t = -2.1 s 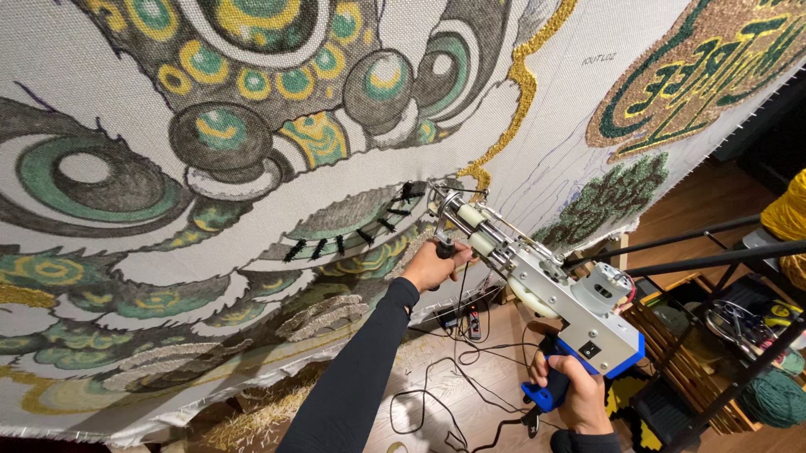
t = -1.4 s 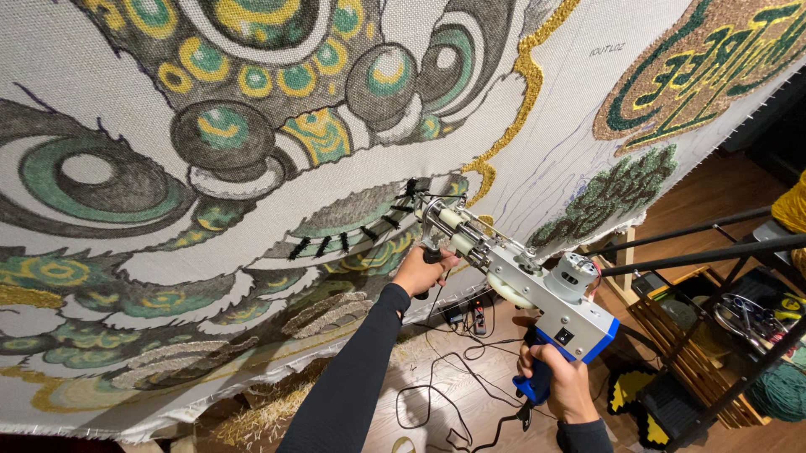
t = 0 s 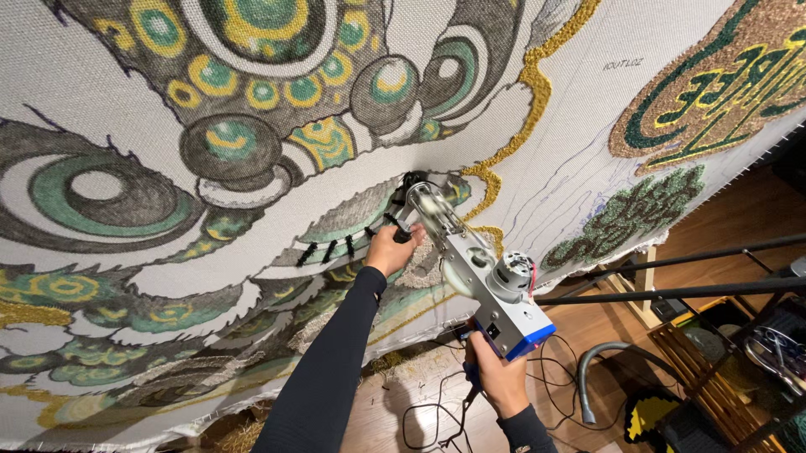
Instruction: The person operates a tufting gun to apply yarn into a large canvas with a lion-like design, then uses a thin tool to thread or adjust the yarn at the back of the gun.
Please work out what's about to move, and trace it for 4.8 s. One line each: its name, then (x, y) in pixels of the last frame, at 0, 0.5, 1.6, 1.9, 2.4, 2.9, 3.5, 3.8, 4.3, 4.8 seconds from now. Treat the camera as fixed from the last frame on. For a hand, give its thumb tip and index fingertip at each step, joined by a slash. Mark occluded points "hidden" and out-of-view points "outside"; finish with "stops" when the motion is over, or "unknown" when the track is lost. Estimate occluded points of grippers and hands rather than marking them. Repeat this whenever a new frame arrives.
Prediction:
silver and blue tufting gun: (482, 277) (486, 275) (493, 275) (494, 273) (550, 280) (568, 300) (534, 297) (534, 297) (522, 284) (476, 267)
left hand: (422, 234)/(418, 238) (422, 236)/(422, 230) (433, 231)/(428, 226) (433, 232)/(429, 227) (472, 260)/(473, 252) (486, 269)/(486, 260) (466, 274)/(465, 274) (466, 273)/(465, 270) (457, 260)/(456, 254) (434, 236)/(428, 246)
right hand: (475, 335)/(476, 342) (481, 336)/(481, 341) (489, 334)/(484, 326) (488, 335)/(487, 341) (567, 355)/(563, 354) (581, 374)/(576, 367) (552, 364)/(544, 361) (551, 365)/(534, 348) (534, 349)/(530, 351) (491, 336)/(502, 312)

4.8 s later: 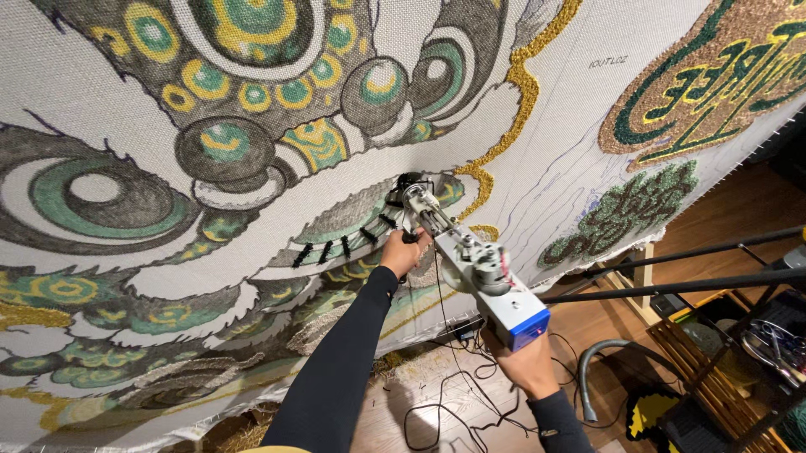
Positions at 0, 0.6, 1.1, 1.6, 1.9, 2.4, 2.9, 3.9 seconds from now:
silver and blue tufting gun: (471, 264) (479, 267) (484, 269) (485, 266) (487, 265) (531, 273) (570, 290) (587, 292)
left hand: (430, 234)/(424, 245) (427, 231)/(419, 247) (426, 229)/(419, 243) (428, 224)/(422, 234) (430, 223)/(426, 232) (459, 254)/(458, 240) (484, 256)/(477, 252) (425, 204)/(441, 213)
right hand: (487, 332)/(497, 308) (484, 333)/(488, 329) (485, 331)/(486, 330) (486, 330)/(485, 337) (488, 330)/(487, 339) (548, 344)/(539, 342) (585, 362)/(573, 346) (605, 375)/(575, 341)

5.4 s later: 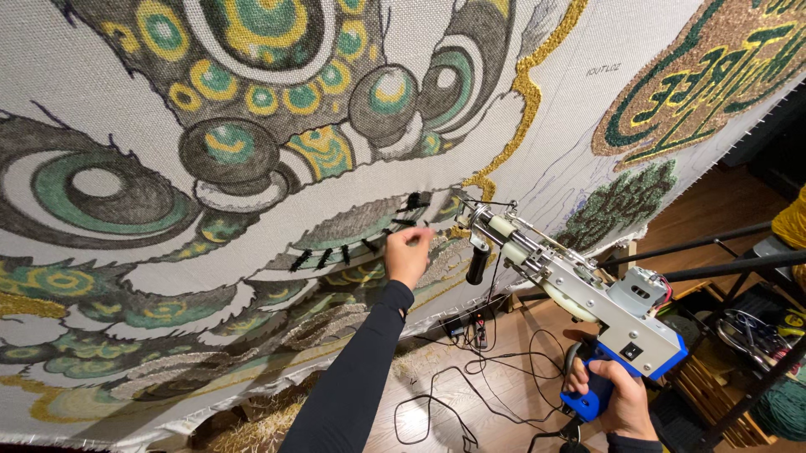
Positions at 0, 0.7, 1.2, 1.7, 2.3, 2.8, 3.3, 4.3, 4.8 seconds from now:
silver and blue tufting gun: (579, 291) (547, 288) (538, 282) (534, 279) (492, 267) (483, 263) (472, 266) (477, 262) (481, 265)
left hand: (431, 230)/(431, 232) (471, 266)/(465, 259) (465, 269)/(462, 267) (465, 265)/(459, 266) (443, 248)/(437, 250) (418, 234)/(399, 246) (411, 227)/(391, 241) (413, 217)/(393, 238) (417, 218)/(396, 240)
right hand: (596, 364)/(579, 340) (563, 356)/(545, 336) (555, 350)/(536, 329) (552, 348)/(534, 325) (504, 329)/(510, 314) (480, 317)/(471, 309) (468, 326)/(468, 332) (474, 322)/(474, 324) (476, 323)/(477, 325)

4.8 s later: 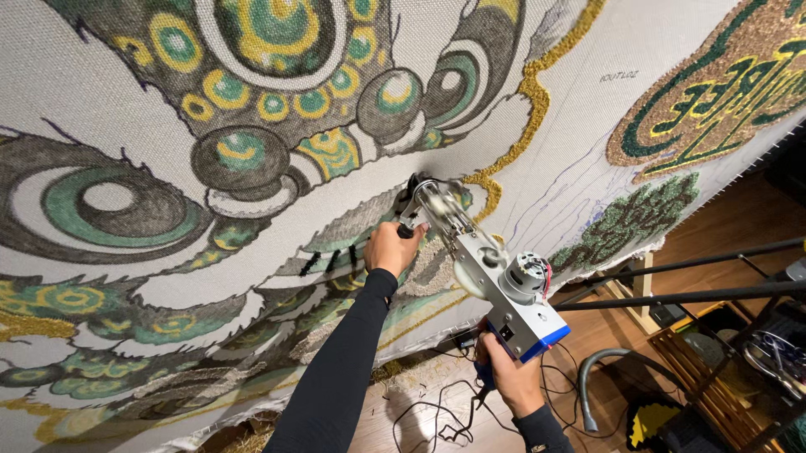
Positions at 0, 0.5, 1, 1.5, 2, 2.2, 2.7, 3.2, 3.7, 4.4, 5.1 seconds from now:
silver and blue tufting gun: (491, 277) (506, 283) (565, 309) (567, 313) (544, 308) (542, 307) (536, 300) (511, 279) (484, 272) (482, 274) (489, 275)
left hand: (427, 227)/(405, 250) (442, 249)/(442, 227) (481, 274)/(477, 274) (486, 273)/(475, 280) (473, 280)/(474, 289) (464, 283)/(466, 288) (462, 281)/(455, 286) (459, 262)/(452, 262) (435, 240)/(428, 254) (435, 235)/(425, 251) (438, 232)/(427, 248)
right hand: (486, 336)/(487, 339) (510, 347)/(506, 352) (573, 380)/(565, 374) (575, 388)/(558, 365) (558, 377)/(546, 361) (555, 371)/(544, 361) (549, 365)/(544, 363) (526, 344)/(528, 336) (491, 344)/(497, 330) (488, 345)/(490, 343) (490, 341)/(487, 336)

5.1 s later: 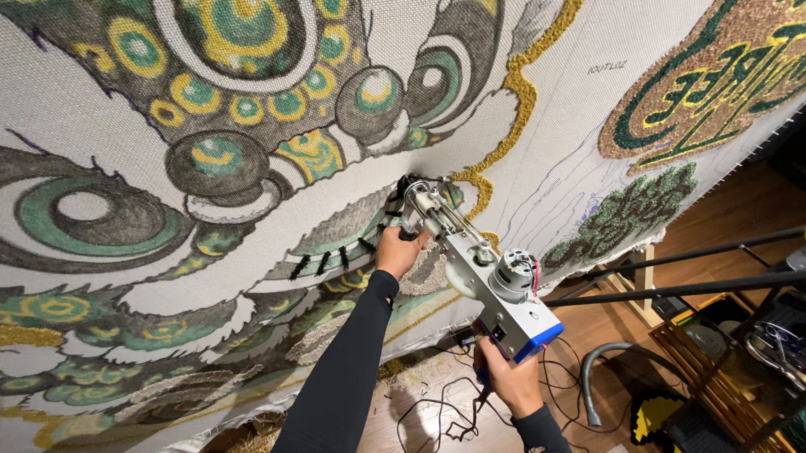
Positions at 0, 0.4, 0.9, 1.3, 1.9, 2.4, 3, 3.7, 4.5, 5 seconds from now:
silver and blue tufting gun: (481, 273) (485, 275) (488, 270) (509, 280) (562, 297) (546, 302) (530, 292) (472, 267) (479, 264) (488, 267)
left hand: (430, 231)/(420, 247) (432, 231)/(424, 244) (433, 232)/(425, 242) (450, 249)/(449, 238) (485, 266)/(477, 276) (473, 276)/(472, 276) (468, 274)/(464, 279) (438, 242)/(431, 242) (433, 241)/(426, 233) (435, 238)/(427, 227)
right hand: (481, 339)/(479, 335) (485, 340)/(485, 345) (491, 340)/(489, 349) (520, 352)/(520, 348) (576, 374)/(568, 364) (563, 376)/(554, 364) (551, 362)/(546, 360) (492, 341)/(499, 321) (492, 338)/(499, 327) (498, 339)/(504, 338)

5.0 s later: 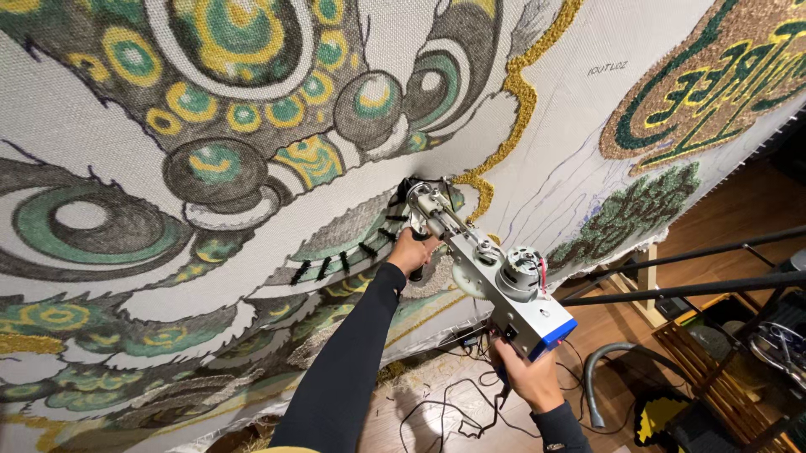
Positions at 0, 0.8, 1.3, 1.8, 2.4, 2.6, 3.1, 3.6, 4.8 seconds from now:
silver and blue tufting gun: (489, 271) (506, 274) (557, 300) (541, 303) (533, 293) (520, 283) (480, 271) (483, 272) (565, 299)
left hand: (435, 240)/(427, 229) (452, 246)/(442, 250) (483, 266)/(476, 268) (476, 282)/(469, 280) (471, 275)/(460, 275) (466, 265)/(455, 266) (439, 246)/(429, 244) (436, 241)/(427, 244) (484, 266)/(477, 273)
right hand: (498, 344)/(505, 342) (518, 346)/(515, 347) (579, 376)/(572, 368) (563, 378)/(550, 364) (553, 368)/(533, 345) (541, 356)/(533, 345) (492, 349)/(502, 333) (493, 348)/(500, 345) (583, 382)/(575, 369)

